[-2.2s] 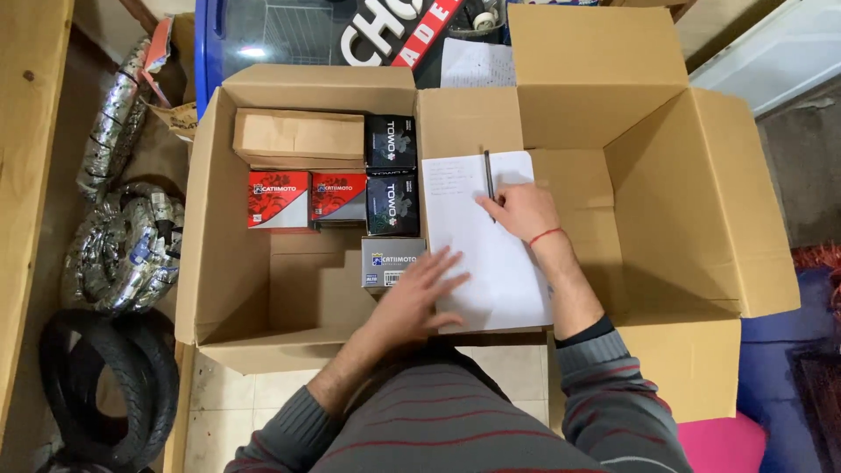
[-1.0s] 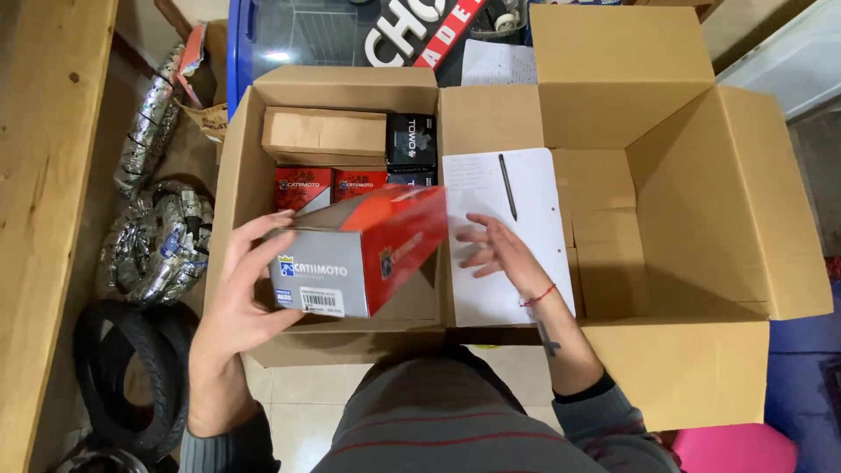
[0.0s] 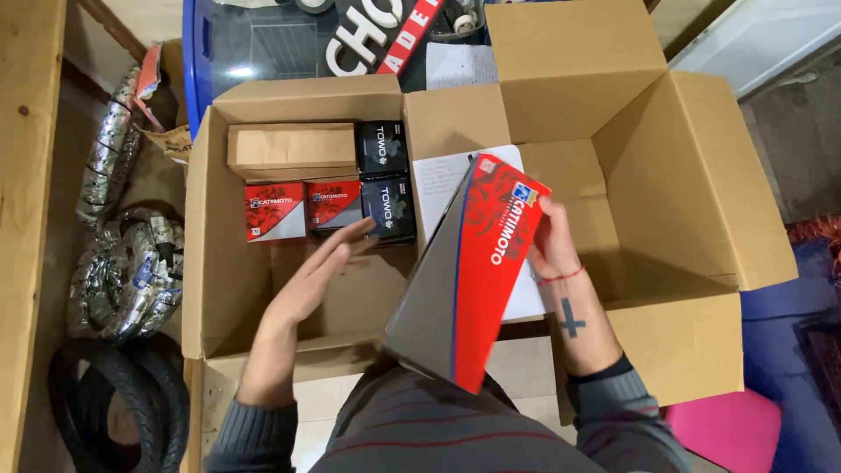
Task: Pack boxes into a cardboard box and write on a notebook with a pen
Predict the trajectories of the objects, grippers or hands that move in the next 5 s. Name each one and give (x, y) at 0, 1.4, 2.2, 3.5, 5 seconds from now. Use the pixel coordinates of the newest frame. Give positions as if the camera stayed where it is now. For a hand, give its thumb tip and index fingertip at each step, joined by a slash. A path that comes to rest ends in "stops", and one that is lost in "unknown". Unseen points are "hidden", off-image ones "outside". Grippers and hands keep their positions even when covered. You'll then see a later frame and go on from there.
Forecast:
long red and grey Catiimoto box: (467, 269) (454, 225) (476, 255) (491, 248) (491, 250)
left hand: (347, 247)/(371, 219) (325, 231)/(335, 201) (414, 302)/(376, 245) (419, 308)/(430, 235) (414, 301)/(428, 235)
right hand: (540, 196)/(512, 194) (531, 245)/(549, 209) (557, 247)/(561, 229) (512, 295)/(509, 285) (534, 295)/(516, 286)

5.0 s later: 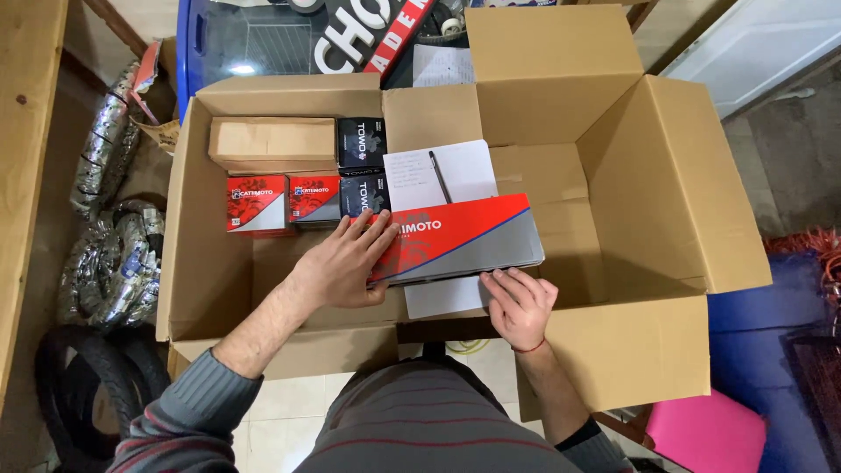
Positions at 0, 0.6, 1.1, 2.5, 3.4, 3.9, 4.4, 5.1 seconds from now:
long red and grey Catiimoto box: (455, 242) (449, 238) (446, 229) stops
left hand: (378, 290)/(395, 226) (357, 205)/(345, 195) (375, 228)/(378, 197) (396, 273)/(383, 214) (399, 276)/(395, 257) (369, 266)/(360, 262) (361, 282)/(347, 245) (360, 281)/(355, 245)
right hand: (500, 290)/(481, 279) (501, 290)/(483, 277) (500, 289)/(480, 277) (544, 243)/(547, 237) (510, 279)/(532, 234) (506, 278)/(531, 237) stops

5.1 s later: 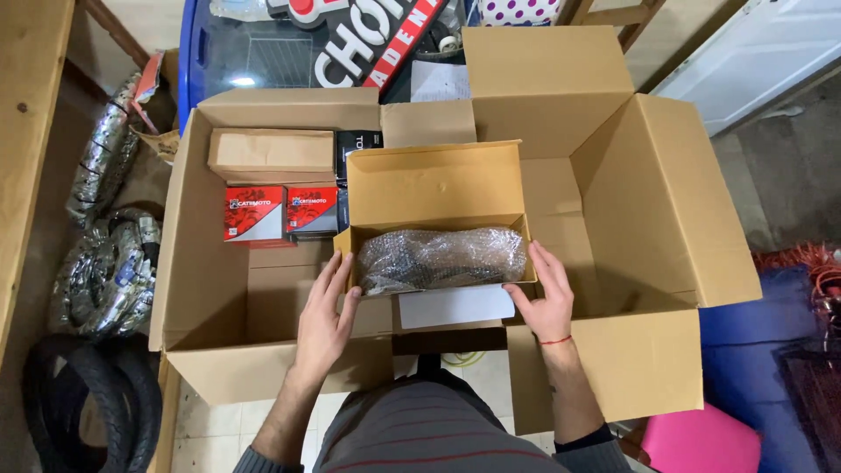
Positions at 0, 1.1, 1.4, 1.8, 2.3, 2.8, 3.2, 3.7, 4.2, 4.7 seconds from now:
long red and grey Catiimoto box: (439, 236) (438, 235) (438, 234) (439, 232) (438, 231) (440, 231) (441, 230) (441, 232) (441, 233) (442, 254)
left hand: (356, 290)/(352, 255) (353, 290)/(348, 255) (355, 290)/(352, 253) (357, 291)/(352, 255) (357, 292)/(351, 256) (359, 289)/(327, 249) (371, 302)/(341, 259) (379, 301)/(384, 281) (346, 293)/(348, 262) (349, 285)/(349, 248)
right hand: (503, 282)/(530, 246) (548, 270)/(584, 244) (560, 278)/(555, 260) (520, 296)/(518, 266) (523, 287)/(518, 265) (524, 286)/(521, 266) (524, 284)/(523, 263) (549, 215)/(540, 202) (541, 129)/(521, 128) (533, 264)/(530, 246)

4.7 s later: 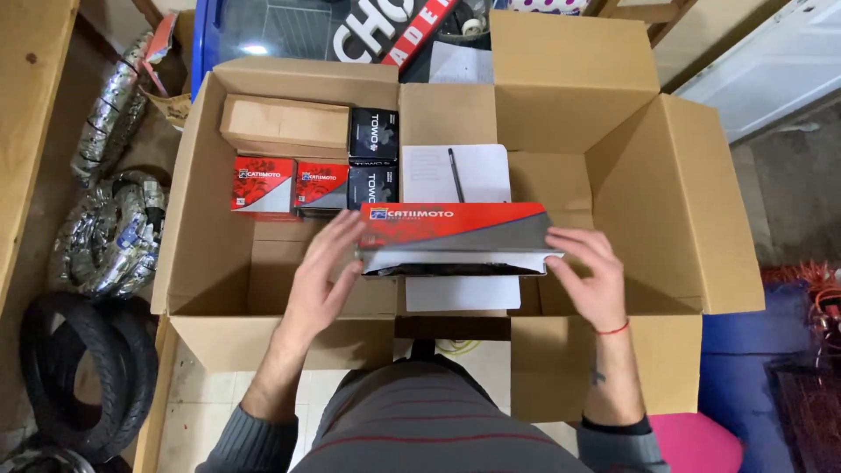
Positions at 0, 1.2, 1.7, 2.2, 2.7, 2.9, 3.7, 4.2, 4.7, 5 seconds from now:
long red and grey Catiimoto box: (455, 239) (454, 239) (452, 238) (450, 251) (449, 259) stops
black pen: (456, 176) (456, 176) (456, 176) (456, 176) (456, 176) (456, 176) (463, 156) (479, 157) stops
left hand: (362, 262)/(365, 226) (385, 282)/(389, 261) (362, 250)/(359, 227) (361, 263)/(355, 234) (366, 249)/(352, 207) (387, 246)/(390, 208) (382, 187)/(393, 181) (411, 216)/(418, 193) stops
right hand: (546, 256)/(546, 238) (539, 273)/(532, 265) (553, 254)/(544, 237) (535, 272)/(540, 246) (545, 209)/(543, 187) (497, 190)/(492, 179) (463, 181)/(460, 180) (460, 179)/(457, 173) stops

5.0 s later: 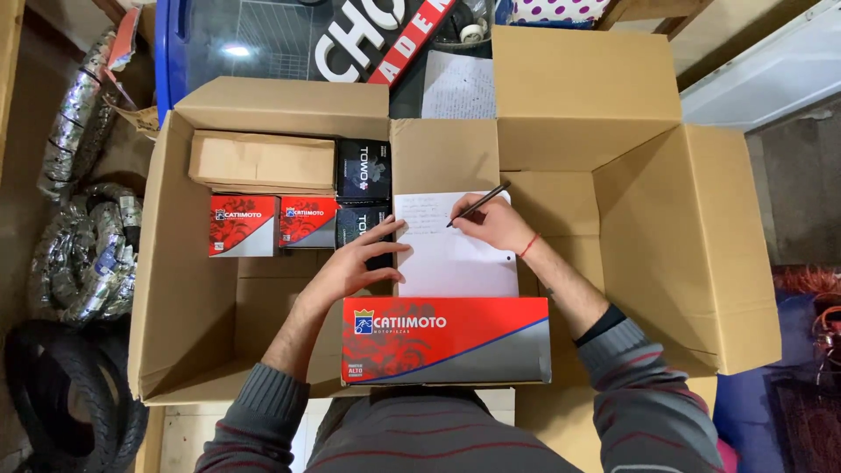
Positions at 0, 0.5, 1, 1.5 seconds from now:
black pen: (478, 205) (471, 230) (470, 234) (467, 236)
left hand: (402, 281)/(408, 252) (368, 257)/(379, 240) (336, 316)/(347, 285) (341, 359)/(335, 306)
right hand: (455, 224)/(452, 217) (468, 255)/(493, 260) (470, 254)/(496, 255) (570, 309)/(556, 292)

